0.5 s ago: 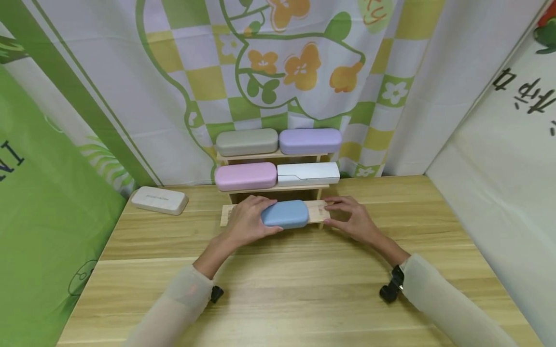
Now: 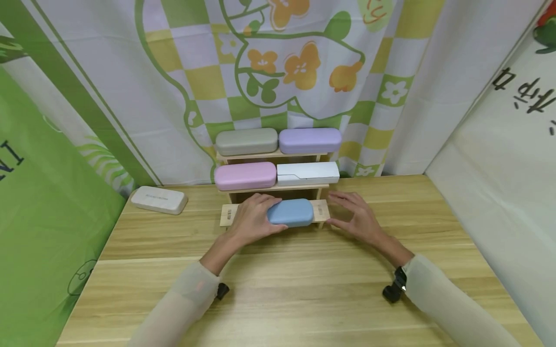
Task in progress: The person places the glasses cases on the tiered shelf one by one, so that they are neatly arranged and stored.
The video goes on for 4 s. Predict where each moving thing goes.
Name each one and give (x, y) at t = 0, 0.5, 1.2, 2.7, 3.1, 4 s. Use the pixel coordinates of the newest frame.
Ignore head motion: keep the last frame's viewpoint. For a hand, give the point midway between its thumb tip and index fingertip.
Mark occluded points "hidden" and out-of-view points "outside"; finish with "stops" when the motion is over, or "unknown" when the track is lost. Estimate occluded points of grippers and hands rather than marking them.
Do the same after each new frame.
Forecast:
blue glasses case: (287, 213) (292, 212) (299, 210) (307, 207) stops
left hand: (288, 214) (293, 212) (301, 210) (309, 206) (310, 206) (300, 211)

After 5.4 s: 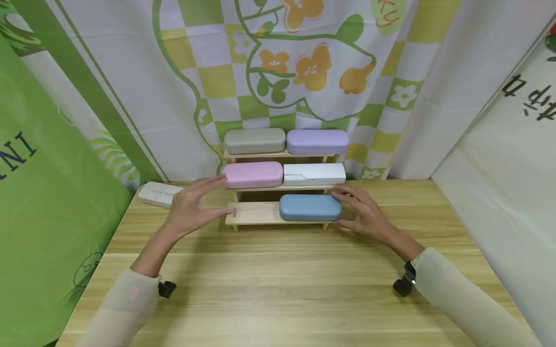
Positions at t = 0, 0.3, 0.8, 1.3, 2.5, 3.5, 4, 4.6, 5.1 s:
off-white glasses case with lettering: (165, 195) (165, 195) (165, 195) (165, 195) (167, 195) (168, 206) (168, 211) (169, 217) (172, 218)
left hand: (235, 197) (221, 190) (204, 192) (194, 196) (188, 200) (183, 207) (182, 212) (183, 218) (184, 218)

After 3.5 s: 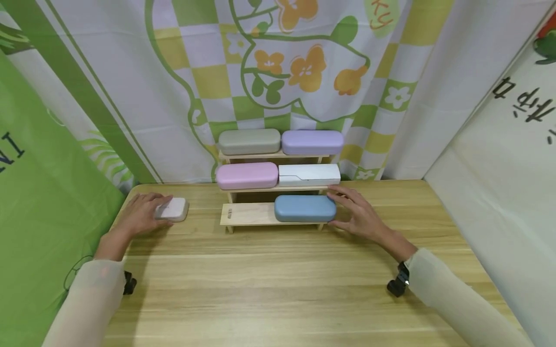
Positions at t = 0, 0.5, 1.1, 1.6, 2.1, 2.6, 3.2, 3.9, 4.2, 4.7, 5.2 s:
off-white glasses case with lettering: (162, 207) (161, 213) (162, 219) (165, 220) (170, 218) (179, 217) (191, 214) (210, 214) (219, 214) (231, 214) (242, 213)
left hand: (177, 209) (175, 214) (177, 220) (178, 220) (183, 217) (191, 215) (200, 214) (219, 214) (227, 214) (240, 214) (251, 213)

